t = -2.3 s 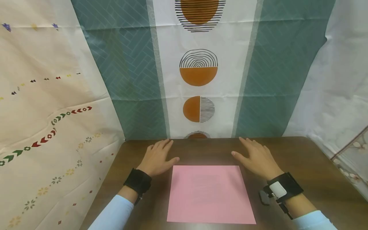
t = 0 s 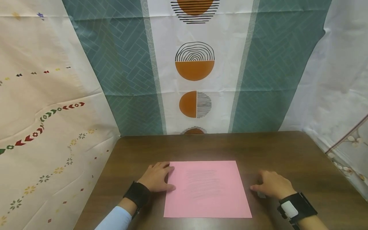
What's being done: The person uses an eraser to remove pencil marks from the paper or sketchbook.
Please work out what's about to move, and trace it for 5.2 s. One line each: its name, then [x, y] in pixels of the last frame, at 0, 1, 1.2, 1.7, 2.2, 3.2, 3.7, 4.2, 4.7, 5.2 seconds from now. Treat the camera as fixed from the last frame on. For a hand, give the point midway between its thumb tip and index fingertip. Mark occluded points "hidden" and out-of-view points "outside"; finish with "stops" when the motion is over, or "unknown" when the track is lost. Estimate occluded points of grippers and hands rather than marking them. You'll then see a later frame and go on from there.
small grey eraser: [261, 194] [247, 178] [239, 174] [218, 170] [208, 171] [204, 168] stops
left hand: [173, 178] [176, 171] [180, 170] [195, 169] [205, 172] [203, 169] [202, 170] stops
right hand: [253, 184] [247, 182] [238, 177] [215, 172] [206, 174] [205, 172] [206, 171] stops

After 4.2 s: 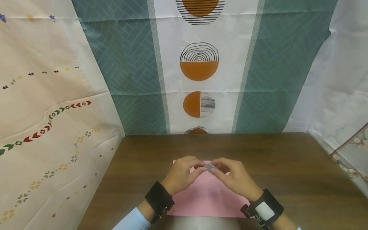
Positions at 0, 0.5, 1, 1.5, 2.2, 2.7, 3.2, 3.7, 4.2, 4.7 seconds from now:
small grey eraser: [209, 167] [210, 167] [210, 168] [209, 169] [212, 169] [210, 166] [208, 165] [205, 162] [198, 165] [193, 165]
left hand: [205, 169] [204, 168] [204, 170] [205, 170] [207, 172] [203, 174] [177, 172] [180, 182] [182, 187] [181, 187]
right hand: [209, 169] [209, 167] [209, 167] [207, 168] [208, 164] [207, 164] [204, 167] [202, 165] [194, 167] [188, 168]

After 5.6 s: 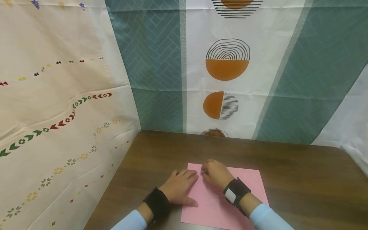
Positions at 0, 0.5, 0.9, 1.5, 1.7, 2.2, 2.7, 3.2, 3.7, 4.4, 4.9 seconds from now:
small grey eraser: [204, 171] [209, 172] [235, 174] [219, 169] [211, 168] [205, 171] [210, 173] [238, 176] [244, 178] [211, 170] [204, 174]
right hand: [201, 173] [209, 173] [234, 177] [215, 171] [207, 171] [202, 173] [210, 175] [238, 180] [240, 179] [207, 173] [201, 177]

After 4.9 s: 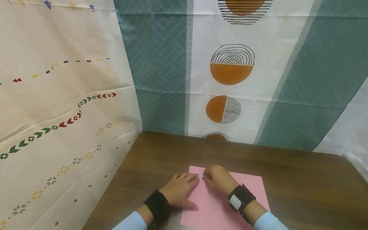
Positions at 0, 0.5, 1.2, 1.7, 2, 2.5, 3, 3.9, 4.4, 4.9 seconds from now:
small grey eraser: [206, 176] [215, 178] [245, 184] [242, 180] [230, 173] [215, 172] [206, 175] [238, 181] [243, 181] [224, 173]
right hand: [203, 179] [213, 180] [243, 187] [237, 181] [226, 175] [211, 174] [204, 178] [239, 184] [241, 183] [220, 175]

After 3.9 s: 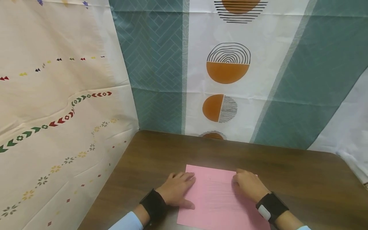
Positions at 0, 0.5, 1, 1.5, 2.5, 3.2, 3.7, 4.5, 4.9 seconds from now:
small grey eraser: [235, 181] [239, 181] [220, 173] [208, 175] [211, 180] [240, 183] [233, 176] [206, 175] [205, 177]
right hand: [235, 184] [237, 183] [216, 176] [204, 178] [213, 183] [240, 187] [229, 179] [203, 177] [204, 178]

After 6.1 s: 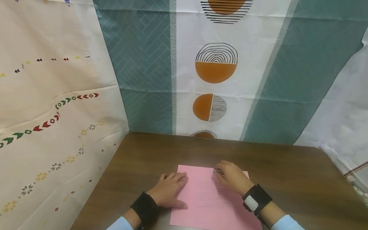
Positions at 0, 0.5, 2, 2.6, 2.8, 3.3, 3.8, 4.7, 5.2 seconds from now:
small grey eraser: [217, 171] [199, 168] [231, 179] [227, 175] [223, 173] [211, 177] [210, 179] [209, 171] [189, 177]
right hand: [213, 174] [195, 171] [231, 182] [225, 174] [220, 171] [207, 176] [210, 182] [204, 173] [188, 179]

